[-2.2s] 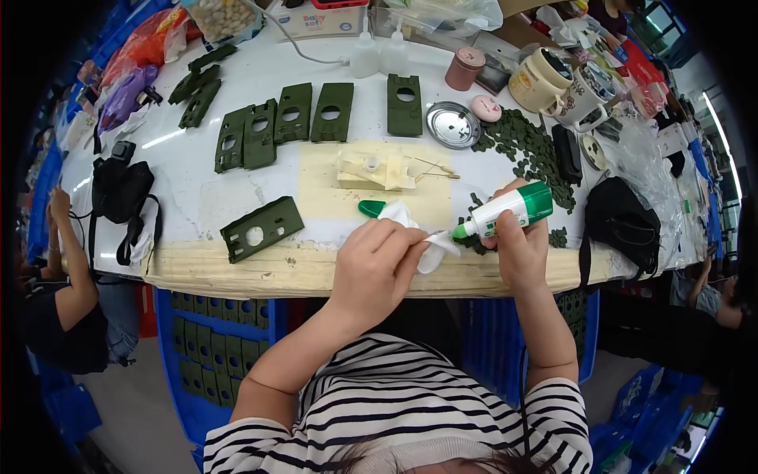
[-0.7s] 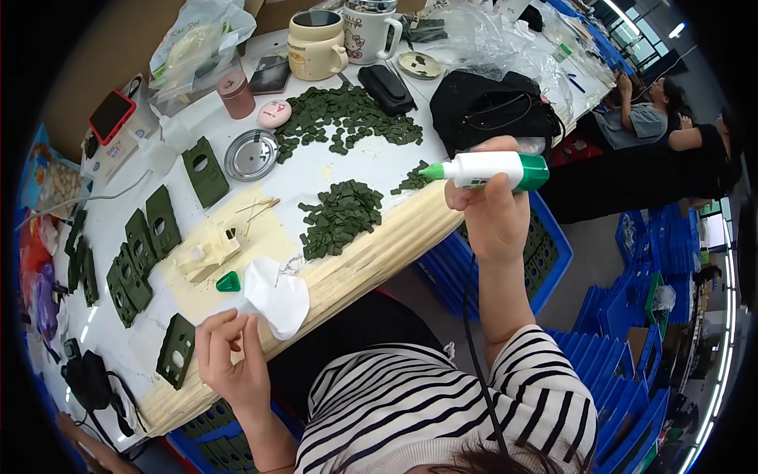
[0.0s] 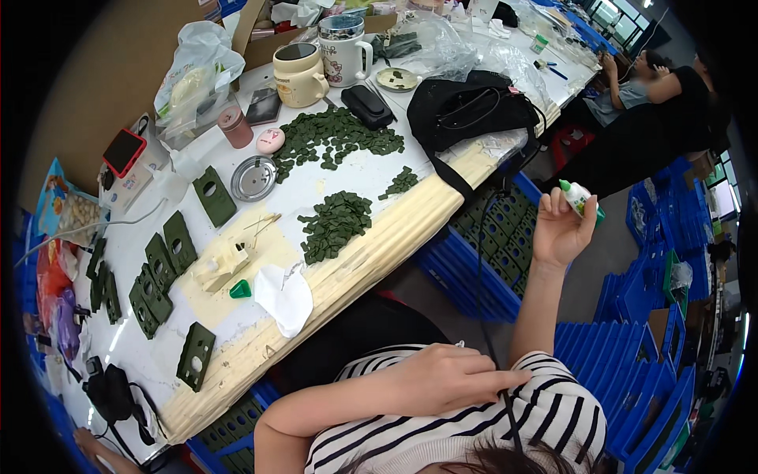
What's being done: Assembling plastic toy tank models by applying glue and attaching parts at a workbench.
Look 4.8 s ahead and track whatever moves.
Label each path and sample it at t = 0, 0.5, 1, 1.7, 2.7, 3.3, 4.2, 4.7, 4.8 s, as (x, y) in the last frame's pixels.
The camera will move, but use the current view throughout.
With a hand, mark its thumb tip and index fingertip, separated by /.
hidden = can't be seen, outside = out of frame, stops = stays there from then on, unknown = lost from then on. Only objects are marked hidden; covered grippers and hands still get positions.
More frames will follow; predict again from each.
white and green glue bottle: (580, 200) (480, 271) (469, 262) hidden (278, 296) (289, 335) (279, 347) (259, 350) (259, 352)
black bag with pink logo: (471, 111) (471, 111) (471, 111) (471, 111) (471, 111) (457, 113) (461, 93) stops
left hand: (490, 398)/(518, 373) (578, 405)/(597, 380) (433, 335)/(438, 326) (508, 320)/(530, 303) (249, 311)/(292, 274) (273, 350)/(311, 314) (261, 357)/(302, 328) (244, 364)/(282, 334) (243, 364)/(282, 334)
right hand: (593, 199)/(581, 194) (472, 275)/(476, 260) unknown

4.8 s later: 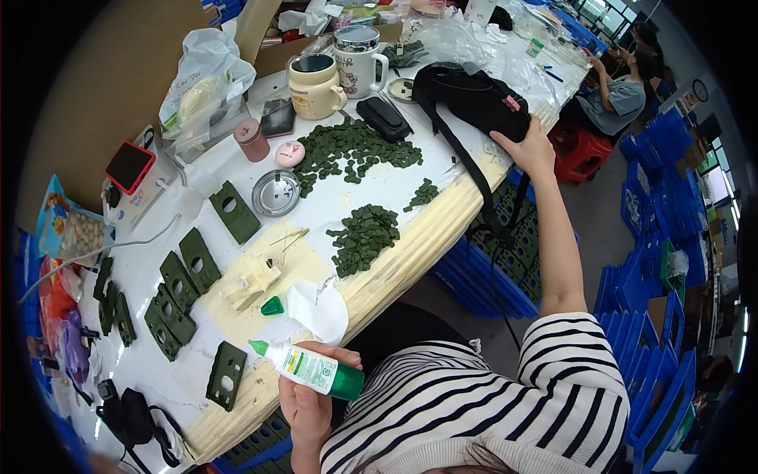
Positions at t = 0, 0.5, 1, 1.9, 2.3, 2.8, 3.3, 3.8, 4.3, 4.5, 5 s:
white and green glue bottle: (310, 369) (307, 353) (310, 330) (597, 155) (295, 169) (274, 182) (279, 239) (252, 241) (253, 246) stops
green plastic tank hull: (226, 376) (226, 376) (226, 376) (202, 355) (192, 274) (247, 307) (267, 315) (260, 319) (267, 316) stops
left hand: (299, 383)/(328, 348) (298, 374)/(323, 331) (281, 338)/(320, 296) (174, 368)/(187, 325) (189, 283)/(187, 242) (243, 313)/(247, 272) (268, 317)/(273, 281) (261, 318)/(271, 287) (267, 316)/(274, 280) stops
right hand: (495, 136)/(534, 116) (482, 96)/(511, 59) (316, 308)/(281, 333) (637, 184)/(566, 130) (307, 174)/(278, 134) (274, 171)/(265, 176) (273, 267)/(268, 222) (252, 263)/(242, 243) (250, 273)/(239, 255) stops

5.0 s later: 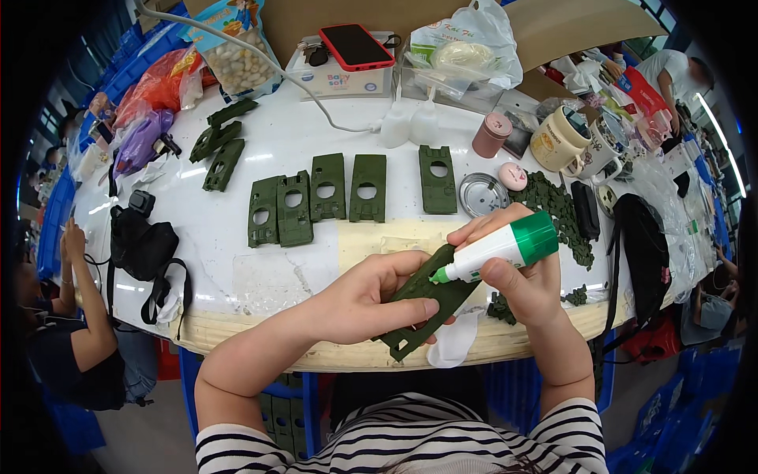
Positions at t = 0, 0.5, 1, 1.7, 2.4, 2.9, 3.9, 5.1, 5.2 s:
white and green glue bottle: (499, 248) (497, 250) (498, 250) (502, 249) (501, 250) (502, 250) (501, 269) (489, 271) (489, 271)
green plastic tank hull: (424, 302) (423, 303) (423, 304) (425, 303) (424, 303) (424, 304) (409, 225) stops
left hand: (432, 307)/(451, 278) (431, 308)/(452, 277) (436, 306)/(451, 284) (437, 304)/(452, 284) (436, 305)/(451, 287) (437, 306)/(452, 287) (404, 242)/(406, 189) (410, 247)/(409, 192) (410, 247)/(409, 192)
right hand: (477, 270)/(472, 238) (477, 271)/(470, 242) (479, 269)/(470, 239) (482, 268)/(473, 240) (482, 270)/(473, 242) (483, 270)/(474, 242) (472, 300)/(477, 244) (458, 299)/(465, 252) (459, 299)/(465, 251)

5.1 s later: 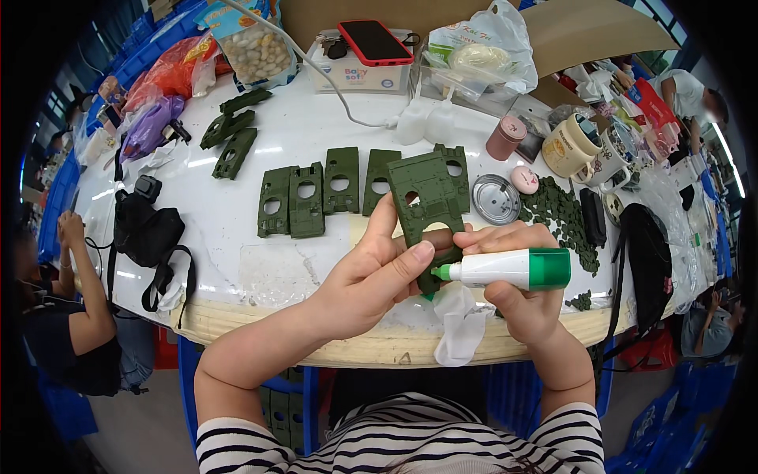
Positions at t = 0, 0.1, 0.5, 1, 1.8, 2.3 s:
white and green glue bottle: (506, 269) (505, 269) (505, 270) (507, 268) (506, 270) (535, 236)
left hand: (427, 242)/(426, 188) (427, 242)/(426, 188) (427, 243)/(427, 184) (424, 237)/(427, 181) (424, 239)/(424, 184) (419, 225)/(422, 182)
right hand: (475, 296)/(482, 249) (476, 296)/(483, 248) (475, 296)/(482, 249) (480, 294)/(484, 250) (483, 294)/(484, 249) (530, 257)/(511, 217)

